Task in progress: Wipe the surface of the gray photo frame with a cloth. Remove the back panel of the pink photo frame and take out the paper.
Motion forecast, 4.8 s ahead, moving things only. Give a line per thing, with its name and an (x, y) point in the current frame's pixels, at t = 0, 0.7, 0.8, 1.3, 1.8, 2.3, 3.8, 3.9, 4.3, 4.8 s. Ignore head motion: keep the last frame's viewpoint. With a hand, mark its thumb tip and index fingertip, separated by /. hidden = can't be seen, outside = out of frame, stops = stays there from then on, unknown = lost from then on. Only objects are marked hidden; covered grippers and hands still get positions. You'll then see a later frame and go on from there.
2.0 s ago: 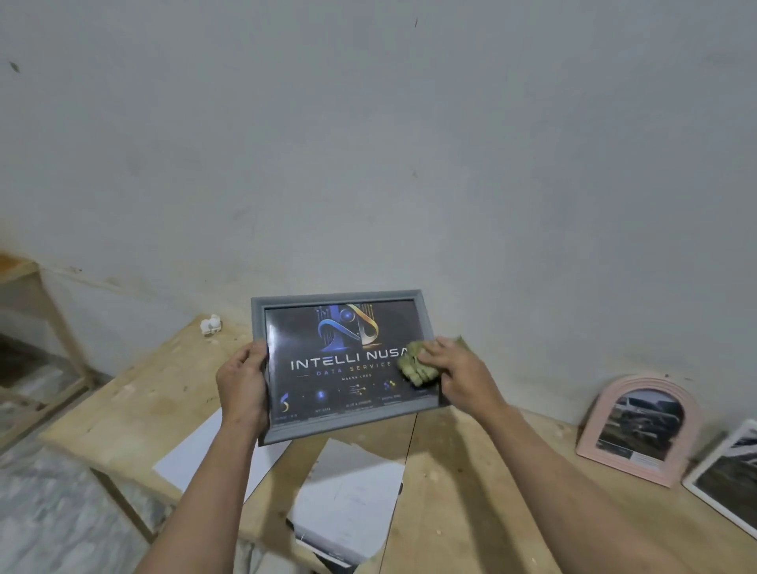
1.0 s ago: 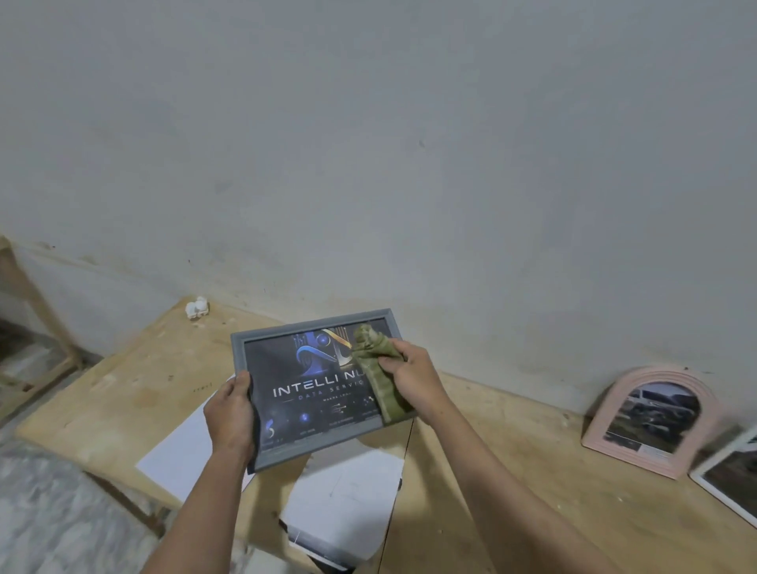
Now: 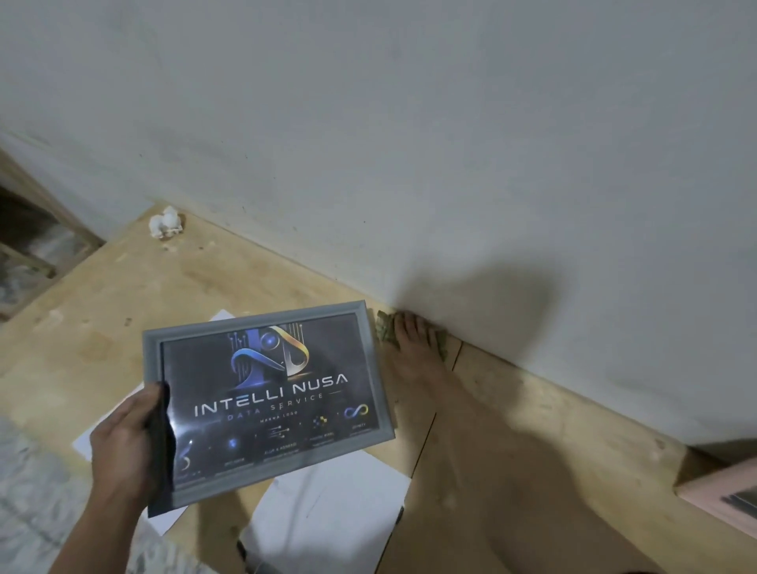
gray rectangular photo frame: (271, 402) (399, 478) (469, 496) (630, 446) (599, 393) (588, 382) stops
pink arched photo frame: (727, 499) (727, 499) (727, 499) (727, 499) (727, 499) (727, 499) outside outside outside outside
left hand: (155, 393)/(162, 386) (265, 420)/(282, 430) (334, 428)/(348, 432) (518, 392)/(491, 377) (505, 356)/(517, 350) (508, 346)/(512, 337) outside outside outside outside
right hand: (391, 344)/(402, 313) (565, 507)/(552, 496) (654, 558)/(643, 555) outside (710, 448)/(710, 442) (687, 435)/(691, 432) outside outside outside outside

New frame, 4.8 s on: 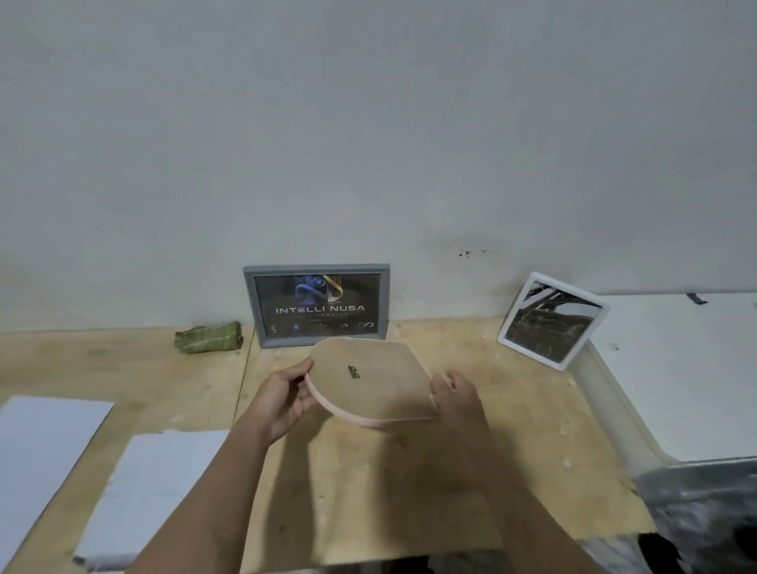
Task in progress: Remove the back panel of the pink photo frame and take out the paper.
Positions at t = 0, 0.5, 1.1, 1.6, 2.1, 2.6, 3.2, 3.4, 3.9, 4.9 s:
pink arched photo frame: (369, 385) (356, 444) (357, 462) (348, 499) (339, 504) stops
brown arched back panel: (370, 379) (356, 441) (356, 461) (339, 497) (313, 497) (349, 473) (491, 470) (504, 465) (508, 473) (508, 473)
left hand: (315, 364)/(329, 365) (289, 424)/(307, 420) (283, 439)/(290, 437) (274, 476)/(277, 475) (241, 483)/(246, 483) (276, 460)/(285, 458) (426, 457)/(439, 445) (444, 459)/(449, 449) (406, 442)/(409, 447) (301, 508)/(304, 506)
right hand: (434, 380)/(434, 380) (420, 440)/(412, 451) (421, 459)/(409, 468) (407, 497)/(401, 502) (393, 496)/(407, 497) (420, 464)/(415, 474) (573, 472)/(558, 465) (582, 475)/(567, 467) (534, 453)/(526, 457) (405, 513)/(408, 496)

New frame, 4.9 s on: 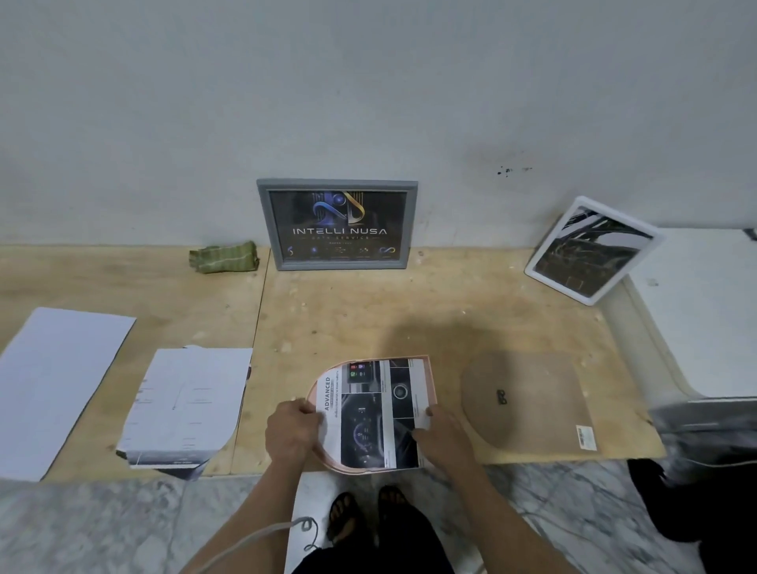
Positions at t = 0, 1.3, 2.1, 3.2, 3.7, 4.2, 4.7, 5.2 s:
paper printed with car dashboard pictures: (373, 414) (170, 364) (43, 371) (47, 377) stops
white-backed paper with pickup truck picture: (187, 404) (187, 404) (187, 404) (146, 384) (285, 377) (350, 411) (373, 401) (396, 404)
left hand: (317, 413)/(321, 411) (105, 423)/(111, 426) outside (105, 439)/(102, 448) (243, 379)/(244, 382) (306, 409)/(301, 409) (318, 405)/(323, 395) (347, 383)/(353, 384)
right hand: (416, 428)/(421, 414) (220, 337)/(225, 347) (96, 317)/(100, 316) (219, 353)/(225, 351) (360, 393)/(356, 393) (420, 439)/(416, 435) (435, 417)/(430, 412) (453, 412)/(451, 411)

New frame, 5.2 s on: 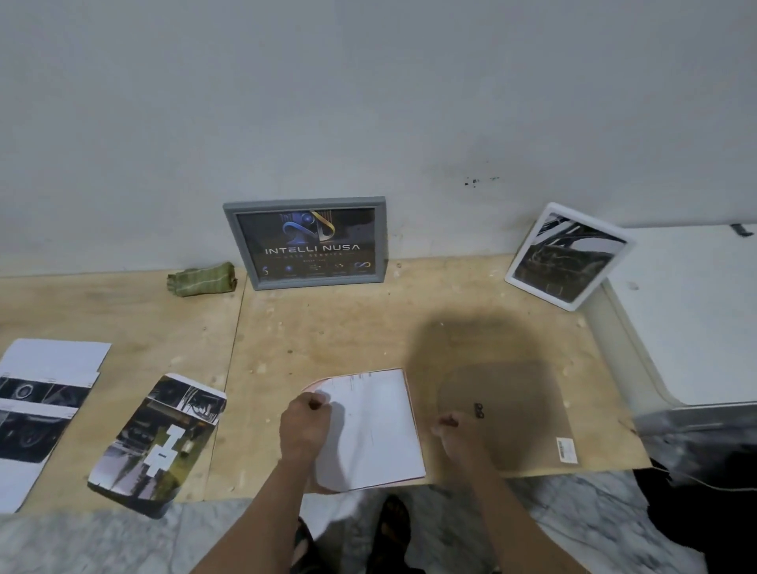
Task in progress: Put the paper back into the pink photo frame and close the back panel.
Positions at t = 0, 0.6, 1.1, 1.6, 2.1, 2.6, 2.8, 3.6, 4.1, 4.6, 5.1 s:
pink arched photo frame: (358, 431) (358, 431) (358, 431) (358, 431) (358, 431) (359, 437) (361, 431) (369, 385) (381, 408) (363, 417) (284, 356)
brown arched back panel: (505, 415) (505, 415) (459, 396) (353, 428) (352, 433) (360, 436) (362, 429) (370, 382) (382, 406) (365, 414) (283, 361)
white-backed paper with pickup truck picture: (367, 430) (388, 438) (388, 438) (388, 438) hidden hidden hidden hidden hidden hidden hidden
left hand: (324, 408)/(330, 408) (462, 414)/(462, 426) (389, 399)/(402, 395) (288, 442)/(288, 441) (286, 443)/(290, 437) (291, 448)/(286, 442) (294, 440)/(297, 439) (333, 426)/(314, 380) (306, 388)/(310, 399) (300, 365)/(304, 374) (226, 319)/(252, 350)
right hand: (433, 428)/(431, 427) (561, 449)/(571, 447) (534, 433)/(529, 430) (425, 434)/(418, 431) (420, 445)/(412, 443) (414, 434)/(416, 446) (416, 427)/(417, 438) (417, 413)/(428, 409) (434, 363)/(427, 375) (411, 338)/(403, 357) (282, 346)/(297, 351)

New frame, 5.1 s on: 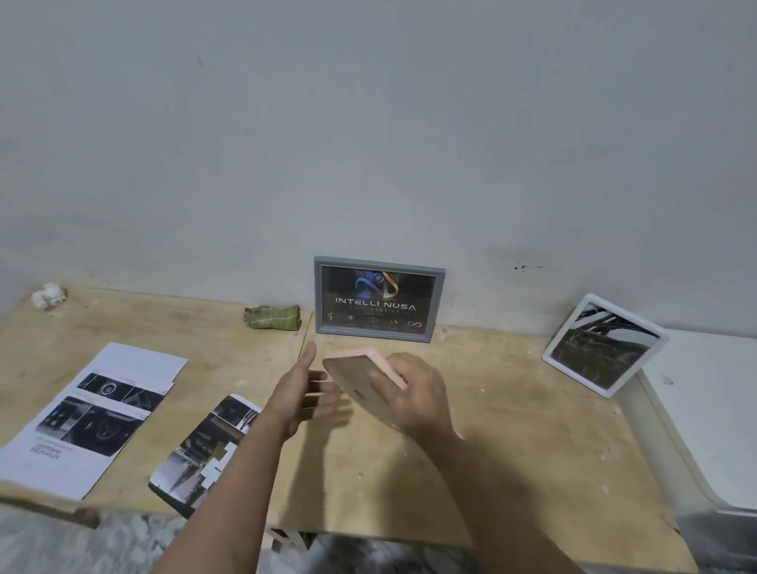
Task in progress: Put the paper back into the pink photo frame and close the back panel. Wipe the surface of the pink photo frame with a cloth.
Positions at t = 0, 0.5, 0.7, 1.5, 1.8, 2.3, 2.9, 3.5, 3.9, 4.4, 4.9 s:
green cloth: (273, 317) (269, 316) (268, 315) (261, 313) (258, 295) (195, 375) (103, 406) (46, 422) (38, 272) (93, 275) (115, 313)
pink arched photo frame: (367, 383) (273, 356) (233, 357) (189, 361) (188, 360) (143, 370) (112, 355) (87, 354) (115, 354) (101, 328) (109, 320)
white-backed paper with pickup truck picture: hidden (248, 351) (201, 350) (179, 340) (174, 339) (103, 361) (37, 359) (8, 361) (28, 366) outside (4, 333)
left hand: (320, 346)/(331, 378) (210, 360)/(224, 358) (173, 356)/(191, 355) (150, 364)/(157, 359) (149, 365)/(152, 358) (96, 380)/(97, 369) (44, 369)/(56, 361) outside/(5, 357) (11, 357)/(32, 338) outside/(7, 309) (3, 323)/(14, 307)
right hand: (374, 371)/(385, 379) (315, 328)/(331, 342) (280, 333)/(282, 365) (267, 314)/(272, 310) (263, 292)/(264, 294) (211, 377)/(183, 375) (131, 405)/(86, 398) (71, 421)/(29, 420) (92, 276)/(36, 255) (136, 282)/(113, 268) (149, 296)/(102, 292)

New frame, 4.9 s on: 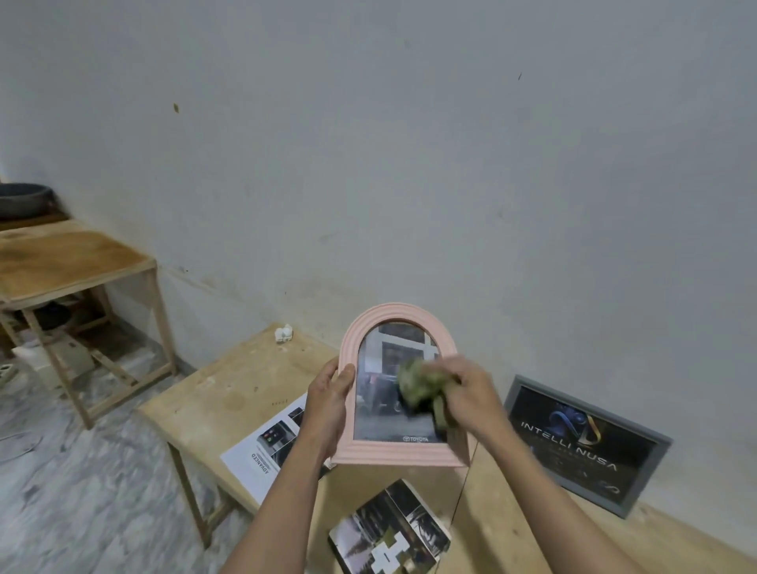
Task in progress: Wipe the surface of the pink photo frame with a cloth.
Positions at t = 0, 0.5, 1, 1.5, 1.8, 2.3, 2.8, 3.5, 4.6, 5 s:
green cloth: (425, 386) (376, 459) (385, 435) (396, 366) (399, 476) (429, 396) (400, 337) (418, 386) (353, 365) (323, 417)
pink arched photo frame: (400, 386) (388, 392) (403, 384) (430, 397) (416, 411) (414, 393) (429, 393) (390, 415) (413, 401) (380, 387)
white-backed paper with pickup truck picture: (399, 383) (388, 388) (402, 380) (429, 394) (415, 406) (413, 389) (427, 391) (388, 411) (417, 398) (380, 384)
left hand: (350, 366)/(355, 356) (337, 375)/(350, 371) (349, 371)/(361, 364) (378, 381)/(389, 370) (358, 395)/(372, 387) (363, 373)/(372, 366) (379, 372)/(389, 359) (341, 382)/(349, 378) (345, 383)/(365, 385) (325, 363)/(338, 364)
right hand: (449, 380)/(421, 366) (398, 455)/(371, 459) (412, 435)/(380, 432) (424, 388)/(392, 361) (419, 477)/(389, 467) (460, 414)/(430, 385) (420, 358)/(393, 330) (451, 380)/(419, 370) (361, 390)/(342, 358) (328, 438)/(301, 415)

